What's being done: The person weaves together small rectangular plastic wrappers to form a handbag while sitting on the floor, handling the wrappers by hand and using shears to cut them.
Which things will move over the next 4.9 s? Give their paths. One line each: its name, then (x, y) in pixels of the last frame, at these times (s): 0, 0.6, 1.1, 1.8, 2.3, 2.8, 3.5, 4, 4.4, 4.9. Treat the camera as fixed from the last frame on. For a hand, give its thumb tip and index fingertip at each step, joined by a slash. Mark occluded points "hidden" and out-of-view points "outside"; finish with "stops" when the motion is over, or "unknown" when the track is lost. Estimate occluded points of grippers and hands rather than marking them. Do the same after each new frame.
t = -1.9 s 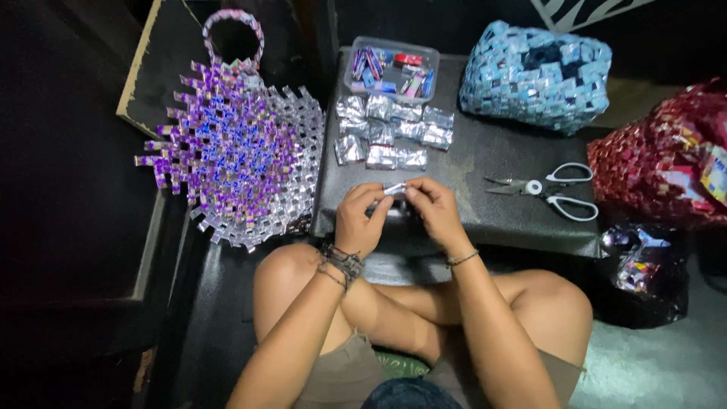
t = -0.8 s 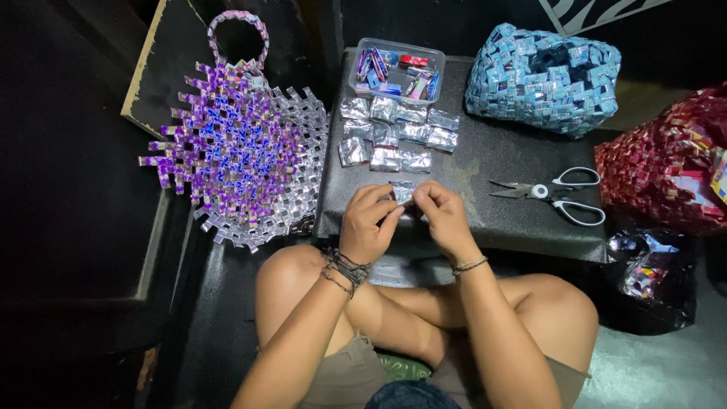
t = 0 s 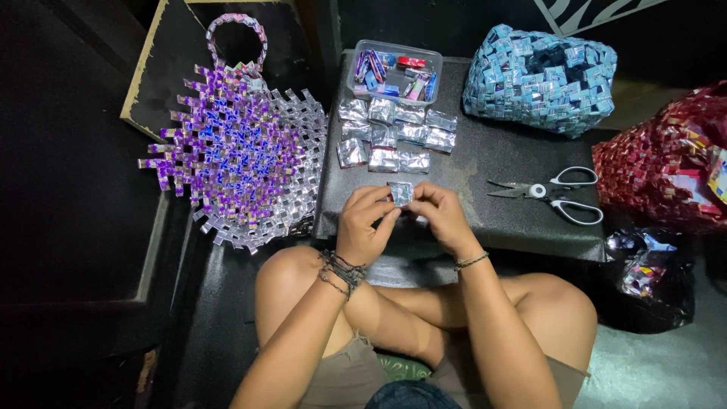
silver foil wrapper with blue print: (400, 193) (400, 193) (399, 196) (394, 205) (395, 197) (403, 193) (444, 163) stops
left hand: (400, 209)/(397, 210) (394, 207)/(395, 208) (394, 204)/(391, 205) (385, 201)/(383, 196) (387, 200)/(386, 198) (374, 191)/(379, 191) (362, 173)/(369, 172) (357, 159)/(361, 159) (362, 161)/(362, 161) (379, 172)/(374, 171)
right hand: (410, 205)/(411, 207) (405, 209)/(408, 207) (397, 211)/(405, 213) (397, 210)/(402, 208) (394, 206)/(398, 194) (421, 189)/(415, 185) (459, 176)/(469, 159) (423, 86)/(423, 78) (416, 81)/(410, 82) (418, 120)/(419, 121)

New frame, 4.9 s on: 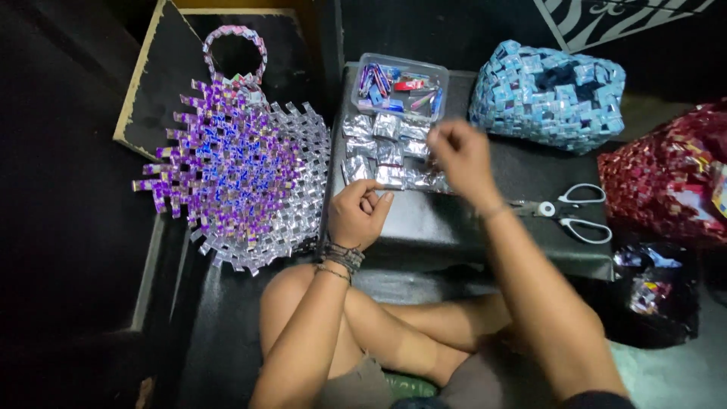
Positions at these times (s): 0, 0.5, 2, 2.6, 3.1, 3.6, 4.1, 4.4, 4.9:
silver foil wrapper: (433, 139) (401, 212) (401, 210) (405, 210) (408, 205) (409, 204) (403, 204) (407, 203) (408, 209)
left hand: (388, 192)/(382, 190) (402, 207)/(395, 207) (394, 212)/(396, 196) (396, 211)/(399, 205) (404, 212)/(403, 197) (410, 213)/(406, 200) (404, 209)/(407, 195) (402, 210)/(405, 193) (402, 212)/(399, 190)
right hand: (427, 137)/(428, 138) (401, 215)/(401, 214) (404, 216)/(409, 211) (407, 216)/(409, 213) (402, 224)/(407, 200) (421, 200)/(416, 197) (409, 210)/(406, 205) (414, 207)/(412, 206) (419, 204)/(427, 206)

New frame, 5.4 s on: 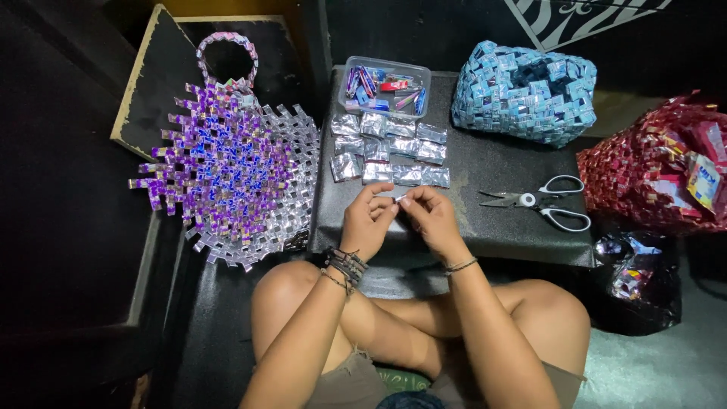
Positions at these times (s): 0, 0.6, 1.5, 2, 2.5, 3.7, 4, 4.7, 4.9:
left hand: (393, 209)/(391, 188) (394, 207)/(392, 191) (393, 210)/(387, 184) (405, 220)/(401, 191) (395, 212)/(388, 187) (390, 203)/(389, 187) (387, 198)/(384, 185) (394, 204)/(391, 179) (392, 201)/(392, 179)
right hand: (404, 200)/(405, 202) (400, 202)/(403, 201) (399, 209)/(407, 192) (411, 201)/(412, 190) (402, 207)/(400, 197) (416, 225)/(418, 223) (390, 204)/(398, 202) (397, 195)/(397, 198) (397, 198)/(396, 199)

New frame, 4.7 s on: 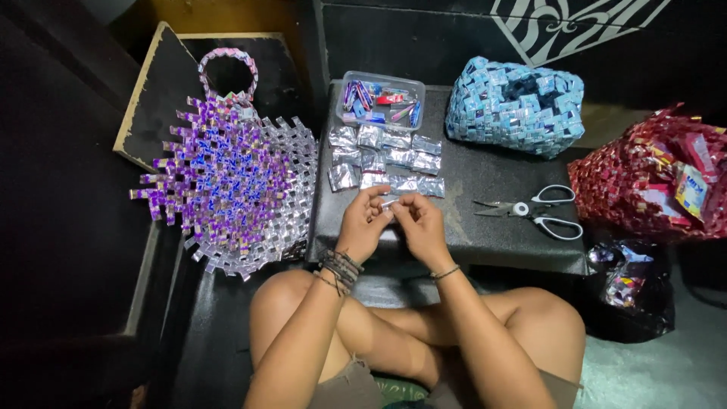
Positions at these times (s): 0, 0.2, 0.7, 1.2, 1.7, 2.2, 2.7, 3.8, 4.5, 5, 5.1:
left hand: (391, 213)/(388, 189) (389, 211)/(389, 189) (386, 210)/(383, 185) (397, 213)/(392, 214) (402, 216)/(393, 220) (404, 214)/(402, 221) (390, 209)/(392, 220) (391, 212)/(391, 222) (391, 212)/(395, 215) (404, 225)/(398, 224) (399, 222)/(396, 223)
right hand: (394, 205)/(394, 208) (393, 207)/(393, 208) (393, 216)/(399, 214) (402, 203)/(402, 210) (404, 205)/(398, 205) (408, 203)/(404, 210) (401, 206)/(402, 209) (404, 214)/(406, 213) (401, 214)/(404, 218) (408, 206)/(408, 209) (410, 205)/(408, 208)

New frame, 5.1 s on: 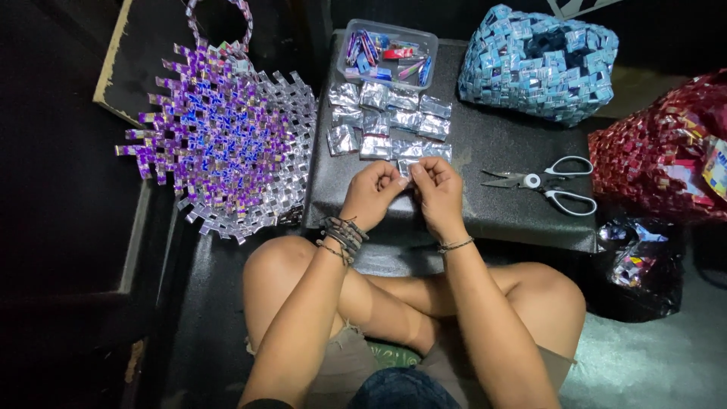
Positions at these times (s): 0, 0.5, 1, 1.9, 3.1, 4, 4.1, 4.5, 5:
silver foil wrapper: (407, 168) (397, 166) (389, 168) (403, 170) (469, 109) stops
pink folded wrapper strip: (410, 69) (410, 69) (410, 69) (410, 69) (410, 69) (406, 118) (406, 124) (404, 148) (397, 163)
left hand: (403, 183)/(399, 184) (396, 173)/(394, 180) (383, 171)/(385, 180) (397, 180)/(389, 158) (381, 163)/(384, 156) (360, 156)/(362, 149) (361, 155)/(363, 149) (390, 164)/(387, 160) (400, 167)/(394, 164)
right hand: (415, 165)/(413, 168) (398, 176)/(403, 168) (393, 180)/(392, 174) (411, 169)/(414, 166) (461, 130)/(463, 118) (412, 66)/(401, 65) (401, 59)/(401, 53) (404, 155)/(404, 154) (392, 179)/(392, 156)

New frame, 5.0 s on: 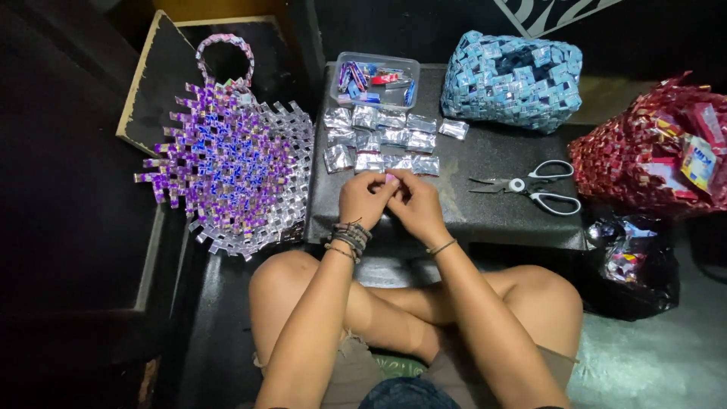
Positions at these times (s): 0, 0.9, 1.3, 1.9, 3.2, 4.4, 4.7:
pink folded wrapper strip: (391, 180) (396, 195) (400, 196) (400, 197) (397, 199) (390, 190) (388, 189)
left hand: (394, 184)/(389, 181) (392, 192)/(391, 190) (391, 195)/(390, 192) (391, 197)/(392, 194) (389, 199)/(390, 195) (383, 189)/(385, 189) (385, 192)/(384, 194)
right hand: (388, 194)/(386, 173) (398, 194)/(399, 185) (402, 192)/(401, 188) (403, 193)/(401, 190) (400, 194)/(398, 192) (404, 192)/(398, 190) (390, 206)/(398, 185)

